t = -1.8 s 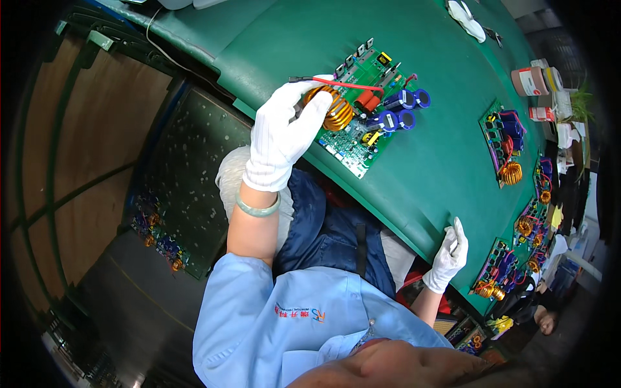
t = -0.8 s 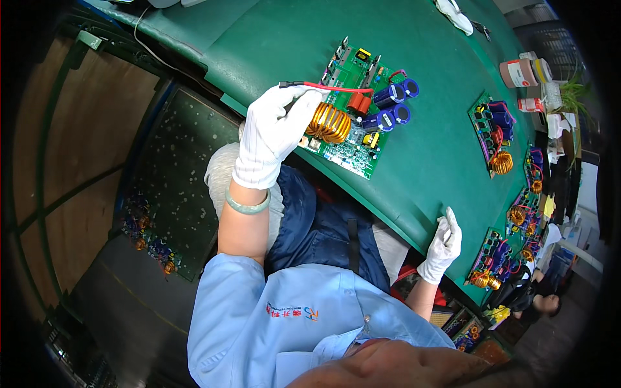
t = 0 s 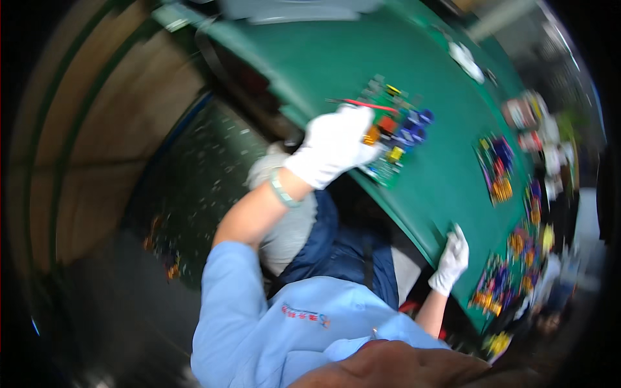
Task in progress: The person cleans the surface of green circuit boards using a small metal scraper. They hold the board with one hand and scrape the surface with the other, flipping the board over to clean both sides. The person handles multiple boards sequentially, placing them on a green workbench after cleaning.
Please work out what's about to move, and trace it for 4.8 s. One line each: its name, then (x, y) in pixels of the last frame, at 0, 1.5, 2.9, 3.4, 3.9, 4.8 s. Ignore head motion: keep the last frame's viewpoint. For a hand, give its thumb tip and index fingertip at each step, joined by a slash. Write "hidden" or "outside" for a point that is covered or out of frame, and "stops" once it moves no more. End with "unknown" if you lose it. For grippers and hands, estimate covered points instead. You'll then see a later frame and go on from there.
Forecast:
green circuit board with copper coil and blue capacitors: (384, 132) (178, 186) hidden hidden hidden hidden
green circuit board with copper coil, blue capacitors and purple strip: (496, 168) hidden (443, 171) (412, 181) (415, 162) (415, 164)
small metal scraper blade: hidden hidden (431, 189) (456, 174) (468, 191) (463, 177)
left hand: (376, 149)/(364, 118) (186, 192)/(177, 196) (429, 164)/(436, 157) (423, 165)/(433, 160) (447, 179)/(455, 172) (406, 179)/(420, 183)
right hand: (454, 237)/(458, 228) (469, 234)/(472, 225) (433, 191)/(440, 174) (457, 184)/(454, 174) (454, 194)/(446, 188) (448, 186)/(443, 180)

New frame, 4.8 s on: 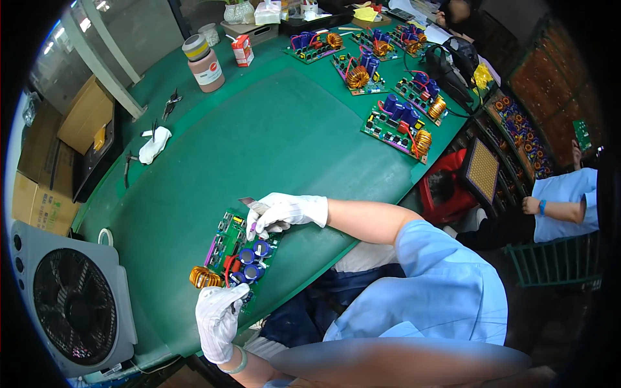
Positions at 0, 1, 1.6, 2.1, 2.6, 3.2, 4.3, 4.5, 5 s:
green circuit board with copper coil, blue capacitors and purple strip: (238, 262) (239, 259) (233, 264) (233, 264) (238, 262) (283, 274) (283, 277) (284, 277) (279, 283)
small metal scraper blade: (252, 204) (255, 205) (273, 202) (274, 199) (273, 182) (251, 242) (271, 232) (270, 233) (268, 221)
left hand: (241, 300)/(244, 290) (244, 296)/(244, 289) (243, 296)/(239, 286) (234, 291)/(232, 278) (234, 281)/(197, 261) (262, 277)/(240, 257) (265, 279)/(239, 259) (266, 281)/(239, 260) (260, 287)/(237, 267)
right hand: (259, 230)/(253, 233) (260, 232)/(252, 236) (270, 226)/(266, 232) (273, 221)/(271, 230) (267, 205)/(251, 207) (256, 255)/(262, 244) (282, 242)/(276, 234) (277, 242)/(279, 231) (274, 234)/(286, 220)

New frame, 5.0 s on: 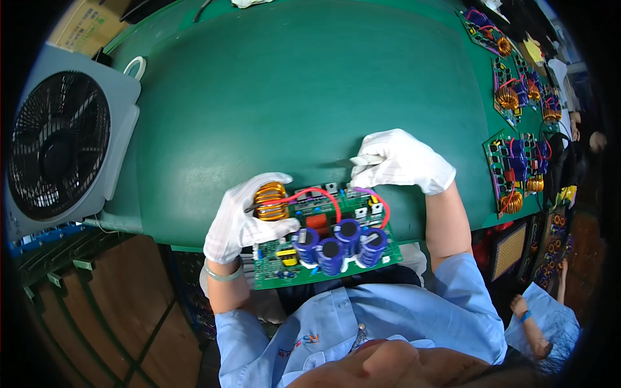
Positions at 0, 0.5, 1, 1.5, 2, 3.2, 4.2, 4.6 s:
green circuit board with copper coil, blue capacitors and purple strip: (323, 235) (314, 237) (312, 233) (307, 237) (295, 229) (312, 203) (329, 186) (333, 183)
small metal scraper blade: (357, 161) (345, 156) (347, 166) (349, 200) (347, 177) (408, 104) (431, 107) (424, 146)
left hand: (301, 227)/(285, 185) (290, 225)/(276, 183) (292, 227)/(277, 183) (289, 233)/(276, 189) (278, 219)/(265, 183) (287, 201)/(270, 170) (261, 190)/(267, 167) (267, 195)/(275, 178)
right hand: (357, 182)/(373, 173) (343, 178)/(359, 164) (354, 184)/(363, 166) (358, 217)/(359, 202) (344, 208)/(357, 190) (378, 130)/(365, 109) (405, 122)/(389, 116) (394, 177)/(384, 155)

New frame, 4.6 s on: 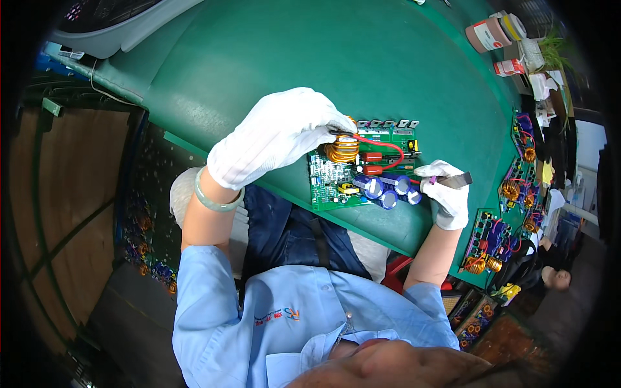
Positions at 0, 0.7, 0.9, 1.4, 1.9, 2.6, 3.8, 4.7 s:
green circuit board with copper coil, blue capacitors and purple strip: (365, 165) (362, 158) (363, 159) (362, 162) (362, 164) (357, 154) (333, 136) (322, 131)
small metal scraper blade: (457, 181) (450, 178) (450, 178) (456, 171) (465, 161) (440, 134) hidden hidden
left hand: (328, 137)/(352, 127) (371, 201)/(379, 197) (367, 194)/(377, 187) (355, 118)/(362, 116) (281, 69)/(294, 59) (337, 160)/(356, 126) (340, 152)/(338, 112) (346, 144)/(348, 108)
right hand: (422, 190)/(421, 169) (429, 190)/(416, 181) (429, 191)/(418, 182) (432, 180)/(425, 170) (444, 164)/(430, 148) (422, 141)/(409, 131) (517, 294)/(517, 291) (527, 277)/(521, 280)

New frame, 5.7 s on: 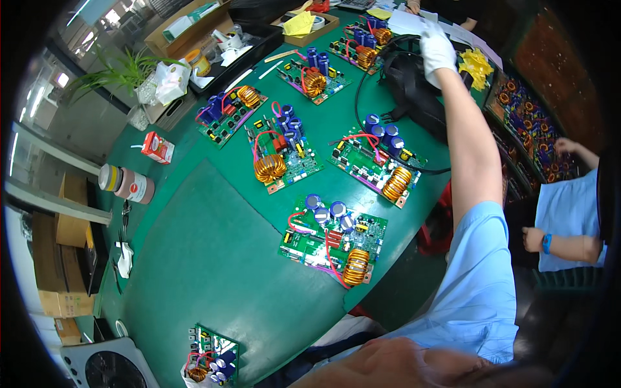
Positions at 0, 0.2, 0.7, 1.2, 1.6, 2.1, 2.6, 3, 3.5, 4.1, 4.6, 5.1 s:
green circuit board with copper coil, blue capacitors and purple strip: (212, 357) (212, 361) (215, 353) (232, 349) (238, 352) (241, 355) stops
small metal scraper blade: (431, 19) hidden hidden hidden (198, 313) (200, 309) (198, 307) (198, 308) (198, 307) (199, 307) (200, 306) (198, 316)
left hand: (223, 344)/(203, 334) (215, 344)/(195, 333) (211, 372)/(193, 363) (216, 374)/(195, 364) (205, 381)/(194, 368) (201, 380)/(195, 372) (198, 380)/(192, 373) (196, 380)/(192, 373) (197, 380)/(193, 374) (198, 381)/(195, 377) (176, 379)/(171, 373) outside/(189, 369)
right hand: (426, 31)/(423, 23) (360, 40)/(350, 34) (222, 274)/(189, 266) (183, 337)/(170, 332) (194, 320)/(195, 312) (200, 319)/(202, 308) stops

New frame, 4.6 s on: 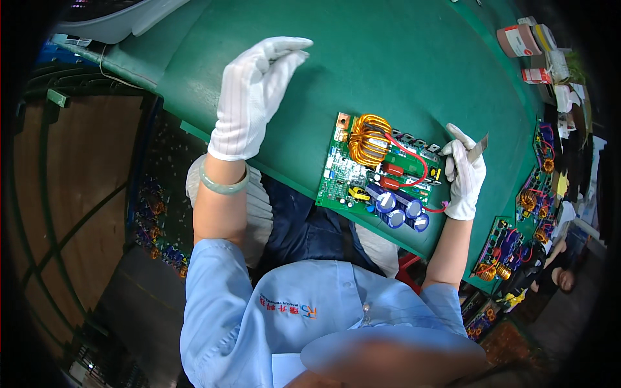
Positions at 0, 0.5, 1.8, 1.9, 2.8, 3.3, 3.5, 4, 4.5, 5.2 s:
green circuit board with copper coil, blue capacitors and purple strip: (380, 172) (373, 173) (329, 186) (326, 182) (332, 187) (354, 200) (355, 202) (346, 204) (333, 202) (322, 185)
small metal scraper blade: (477, 149) (471, 147) hidden hidden (444, 157) (390, 135) (383, 135) (404, 145) (417, 155) (414, 168)
left hand: (296, 58)/(303, 45) (356, 184)/(374, 111) (351, 173)/(359, 129) (349, 169)/(357, 126) (347, 179)/(355, 126) (365, 186)/(369, 135) (365, 184)/(367, 133) (359, 183)/(364, 133) (358, 181)/(361, 132) (351, 172)/(343, 119)
right hand: (456, 141)/(451, 129) (453, 140)/(445, 128) (407, 182)/(406, 151) (406, 181)/(405, 149) (430, 160)/(425, 144) (384, 154)/(395, 153) (379, 153)/(392, 155) (407, 167)/(407, 166) (414, 179)/(419, 172) (406, 204)/(406, 181)

